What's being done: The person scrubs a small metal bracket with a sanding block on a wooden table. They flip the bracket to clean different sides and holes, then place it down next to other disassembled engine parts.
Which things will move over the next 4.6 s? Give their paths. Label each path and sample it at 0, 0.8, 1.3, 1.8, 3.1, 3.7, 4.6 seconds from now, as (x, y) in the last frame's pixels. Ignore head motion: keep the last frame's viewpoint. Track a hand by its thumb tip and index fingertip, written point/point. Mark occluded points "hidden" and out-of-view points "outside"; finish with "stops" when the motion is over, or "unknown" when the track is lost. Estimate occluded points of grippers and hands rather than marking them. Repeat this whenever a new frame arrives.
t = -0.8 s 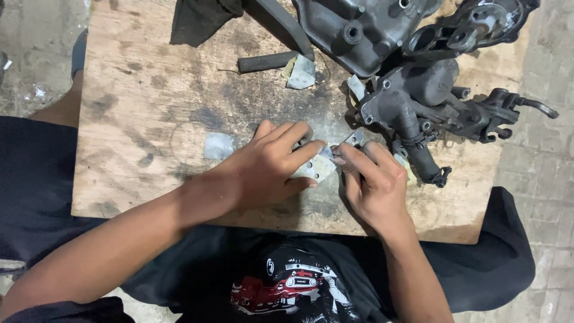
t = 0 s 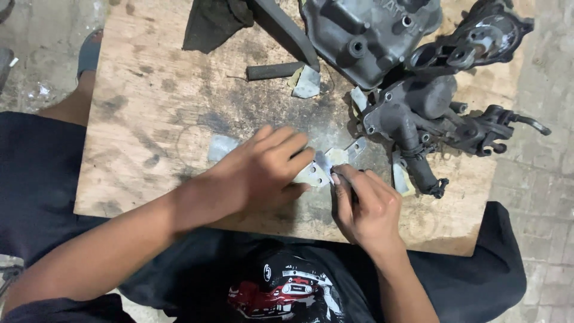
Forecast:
flat silver metal bracket with holes: (330, 164) (323, 150) (322, 150) (323, 152) (329, 145) (330, 144) (330, 139)
left hand: (313, 184)/(316, 152) (292, 206)/(322, 150) (299, 191)/(317, 154) (286, 164)/(308, 152) (306, 184)/(321, 146) (312, 181)/(320, 143) (308, 181)/(326, 141)
right hand: (337, 176)/(335, 173) (337, 183)/(328, 168) (334, 189)/(325, 170) (334, 188)/(321, 168) (337, 181)/(327, 161) (336, 176)/(327, 162) (343, 166)/(340, 153)

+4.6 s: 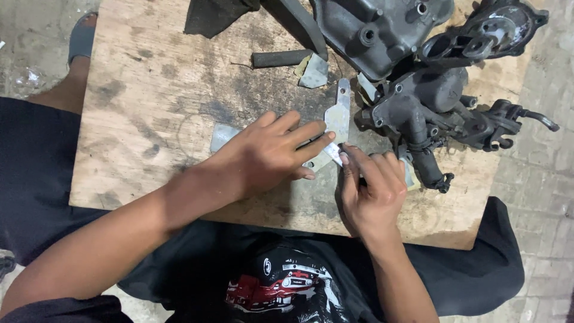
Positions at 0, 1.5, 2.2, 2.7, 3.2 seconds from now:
small gray sanding block: (337, 155) (330, 162) (326, 164) stops
left hand: (310, 173)/(332, 133) (313, 165)/(324, 145) (308, 164)/(316, 148) (313, 164)/(318, 143) (299, 159)/(321, 142)
right hand: (347, 159)/(346, 145) (332, 165)/(328, 154) (328, 168)/(323, 158) (331, 167)/(328, 157) (330, 173)/(324, 157)

